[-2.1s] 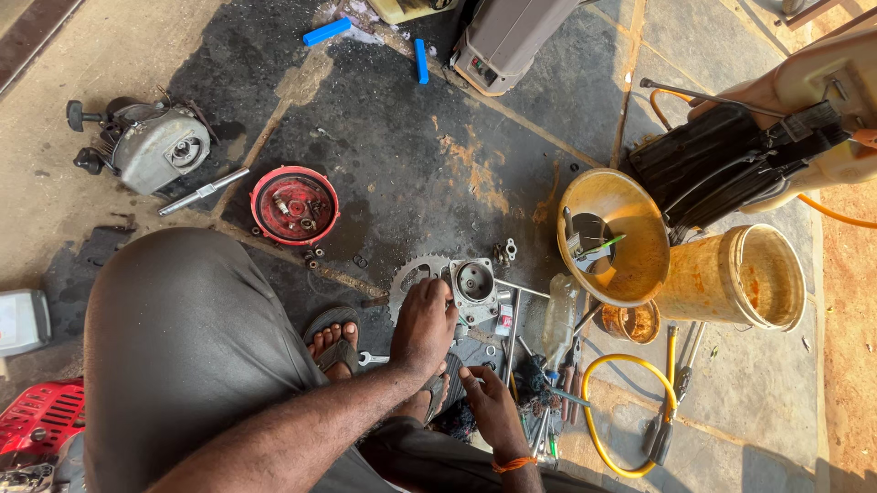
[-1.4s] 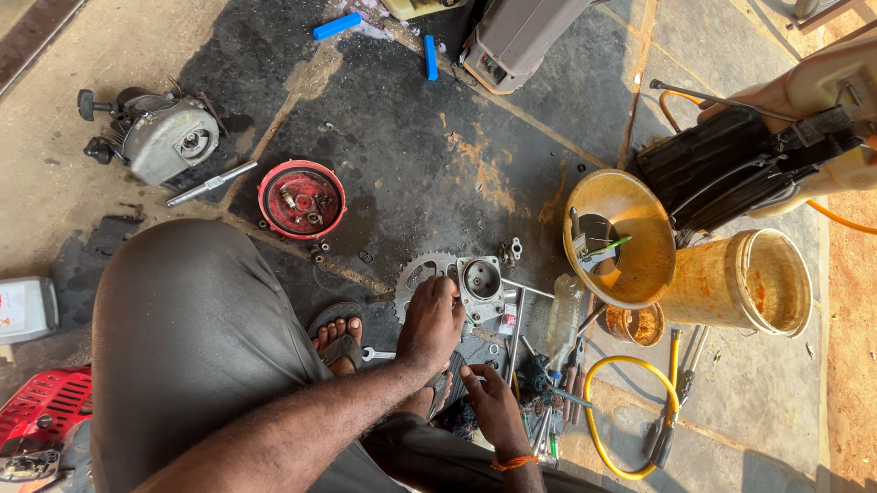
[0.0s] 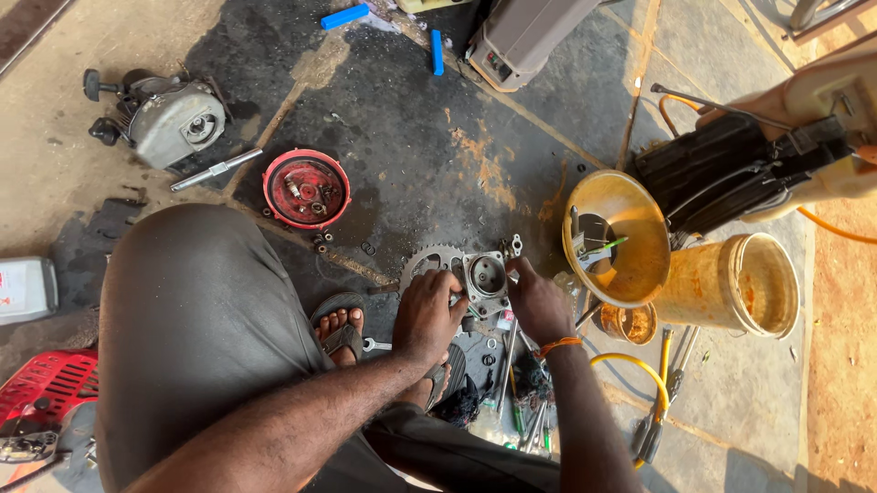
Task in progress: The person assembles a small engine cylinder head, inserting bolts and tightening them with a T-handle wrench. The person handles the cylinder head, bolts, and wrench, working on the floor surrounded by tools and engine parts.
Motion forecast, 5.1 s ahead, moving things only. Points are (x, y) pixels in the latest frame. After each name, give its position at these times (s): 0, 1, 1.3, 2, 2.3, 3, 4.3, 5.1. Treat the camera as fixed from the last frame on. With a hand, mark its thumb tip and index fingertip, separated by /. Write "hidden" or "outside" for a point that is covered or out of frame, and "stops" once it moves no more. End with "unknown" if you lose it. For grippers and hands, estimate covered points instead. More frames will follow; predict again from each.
left hand: (465, 301)/(453, 294) (453, 326)/(444, 304) (454, 322)/(443, 292) (455, 290)/(433, 268) (465, 306)/(453, 290) (468, 305)/(447, 287) (474, 315)/(463, 254) (442, 308)/(428, 316)
right hand: (508, 278)/(511, 270) (503, 309)/(515, 312) (504, 304)/(514, 313) (506, 308)/(515, 312) (504, 303)/(514, 315) (485, 314)/(492, 330) (495, 353)/(481, 338) (463, 342)/(455, 335)

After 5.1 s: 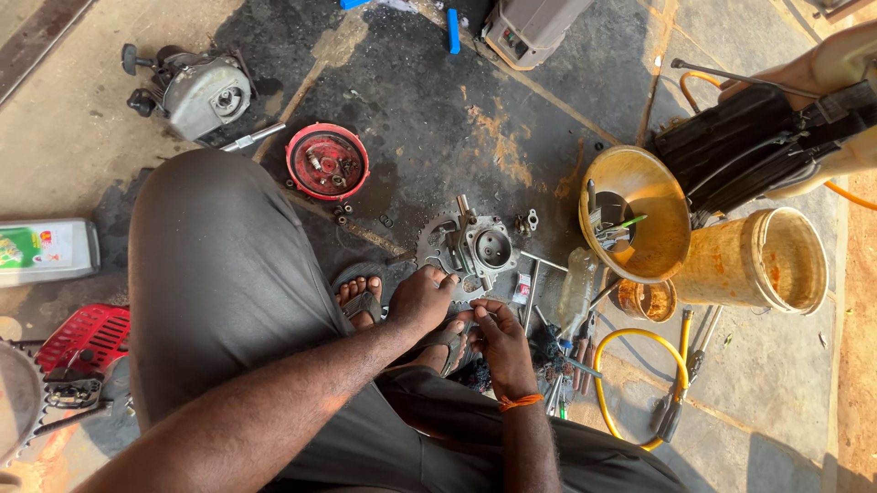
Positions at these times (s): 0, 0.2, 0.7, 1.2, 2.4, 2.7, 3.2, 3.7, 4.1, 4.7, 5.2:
small metal bolt: (466, 304) (462, 309) hidden hidden (514, 312) (512, 295) (513, 295) (513, 296) (514, 297) hidden hidden
left hand: (458, 281)/(444, 290) (461, 293)/(460, 309) (463, 278)/(462, 284) (473, 248)/(472, 239) (483, 267)/(480, 252) (483, 268)/(479, 255) (483, 268)/(480, 257) (483, 268)/(479, 253) stops
right hand: (479, 311)/(471, 306) (466, 312)/(464, 302) (483, 300)/(483, 289) (517, 259)/(515, 254) (521, 305)/(518, 301) (517, 297)/(520, 286) (506, 291)/(516, 290) (495, 284)/(505, 290) (491, 281)/(507, 289) (494, 281)/(506, 295) (493, 283)/(502, 301)

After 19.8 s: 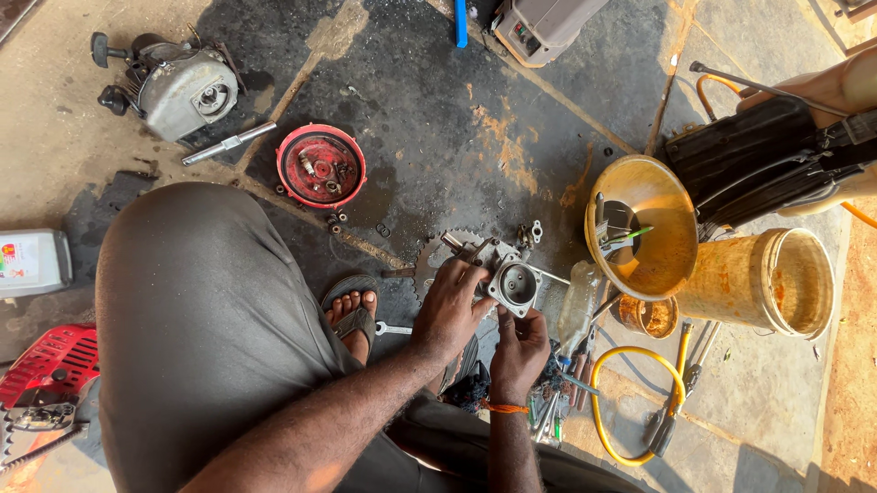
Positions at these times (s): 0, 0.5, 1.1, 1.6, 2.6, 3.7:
smartphone: hidden hidden hidden hidden (428, 447) (473, 388)
left hand: (488, 302)/(481, 280) (487, 297)/(480, 282) (490, 302)/(479, 276) (488, 297)/(477, 288) (476, 292)/(472, 273) (471, 289)/(473, 282)
right hand: (504, 309)/(510, 318) (501, 308)/(510, 315) (500, 311)/(514, 315) outside outside/(435, 425) (493, 451)/(498, 371)

